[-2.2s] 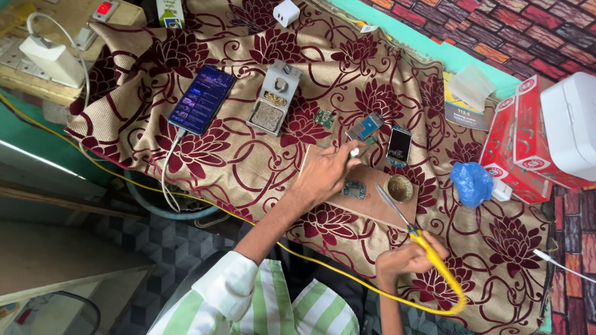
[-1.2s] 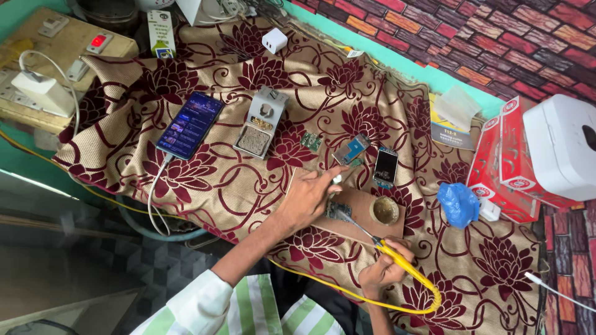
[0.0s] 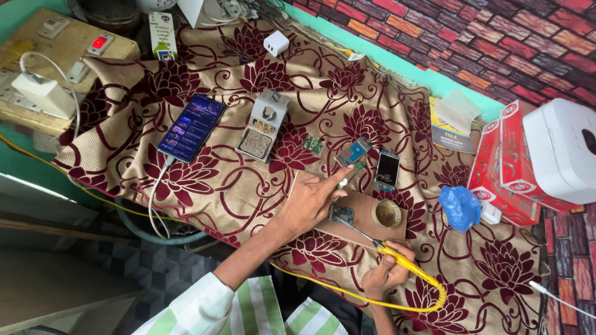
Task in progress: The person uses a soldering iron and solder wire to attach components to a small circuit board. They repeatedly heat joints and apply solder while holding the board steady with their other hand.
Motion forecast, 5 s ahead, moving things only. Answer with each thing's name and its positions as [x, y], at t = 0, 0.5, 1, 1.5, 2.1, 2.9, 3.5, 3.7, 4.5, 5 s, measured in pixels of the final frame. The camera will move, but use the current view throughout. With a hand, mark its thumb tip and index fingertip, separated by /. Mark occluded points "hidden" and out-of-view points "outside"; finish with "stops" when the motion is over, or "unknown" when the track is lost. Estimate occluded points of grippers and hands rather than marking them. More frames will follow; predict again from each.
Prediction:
left hand: [343, 196]/[351, 164] [341, 197]/[352, 163] [343, 197]/[353, 163] [339, 196]/[350, 161] [328, 201]/[343, 157] [328, 199]/[343, 161] [324, 204]/[342, 162] [327, 202]/[341, 161] stops

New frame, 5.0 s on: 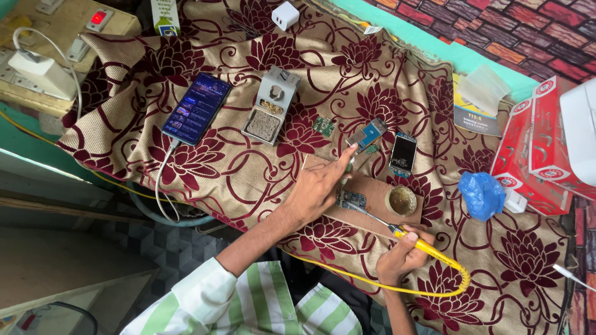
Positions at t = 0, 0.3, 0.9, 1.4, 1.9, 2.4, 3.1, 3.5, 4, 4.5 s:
yellow soldering iron: [404, 235] [404, 234] [404, 235] [406, 231] [398, 216] [400, 229] [404, 256] [382, 279] [400, 258] [398, 253]
small green screwdriver: [349, 168] [350, 168] [350, 171] [351, 171] [351, 169] [349, 170] [348, 178] [344, 177] [343, 181] [345, 176]
small dark blue circuit board: [353, 200] [353, 200] [353, 200] [353, 200] [353, 200] [353, 200] [350, 211] [350, 214] [351, 218] [352, 207]
left hand: [336, 183]/[351, 143] [338, 183]/[352, 143] [341, 182]/[355, 146] [336, 190]/[355, 148] [336, 186]/[354, 147] [337, 184]/[353, 147] [340, 185]/[358, 152] [338, 181]/[352, 146] [346, 182]/[352, 150] [339, 181]/[349, 154]
right hand: [414, 232]/[408, 228] [415, 232]/[407, 228] [414, 229]/[407, 228] [413, 222]/[409, 226] [397, 207]/[397, 218] [408, 219]/[402, 230] [397, 254]/[408, 247] [375, 278]/[388, 268] [408, 264]/[406, 247] [403, 256]/[403, 243]

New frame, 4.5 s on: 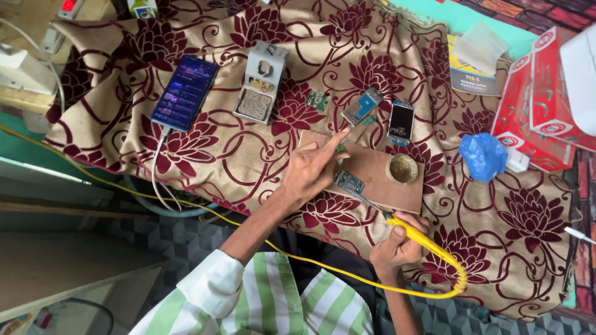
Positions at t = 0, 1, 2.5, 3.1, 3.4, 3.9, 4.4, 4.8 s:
yellow soldering iron: [398, 223] [406, 217] [403, 216] [404, 216] [403, 214] [400, 214] [403, 211] [398, 220]
small green screwdriver: [340, 151] [329, 158] [326, 157] [327, 156] [326, 155] [326, 156] [328, 159] [331, 166]
left hand: [335, 157]/[342, 128] [323, 165]/[328, 138] [318, 163]/[325, 139] [319, 165]/[326, 138] [318, 165]/[325, 138] [320, 167]/[325, 138] [321, 166]/[326, 141] [336, 171]/[330, 144]
right hand: [402, 226]/[402, 213] [415, 224]/[409, 209] [412, 222]/[406, 207] [412, 221]/[406, 207] [411, 220]/[407, 205] [408, 214]/[404, 205] [412, 214]/[406, 206] [403, 223]/[400, 211]

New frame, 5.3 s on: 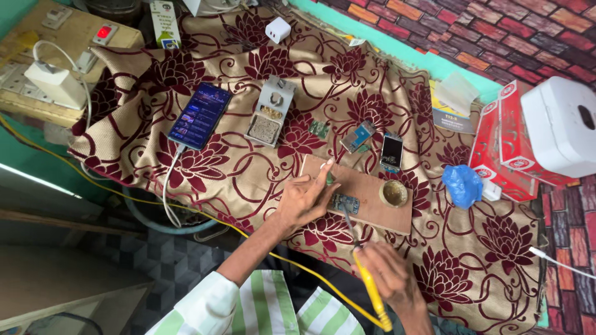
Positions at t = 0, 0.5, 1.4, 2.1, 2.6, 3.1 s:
yellow soldering iron: [362, 262] [365, 276] [394, 248] [405, 239] [401, 242] [399, 236]
small green screwdriver: [331, 181] [330, 182] [330, 184] [333, 185] [329, 182] [288, 178]
left hand: [332, 188]/[329, 160] [332, 190]/[330, 162] [329, 193]/[331, 163] [329, 193]/[335, 163] [326, 188]/[337, 170] [245, 200]/[265, 175]
right hand: [355, 264]/[359, 248] [360, 275]/[365, 261] [397, 251]/[407, 243] [414, 241]/[410, 233] [407, 238]/[405, 232] [408, 236]/[405, 230]

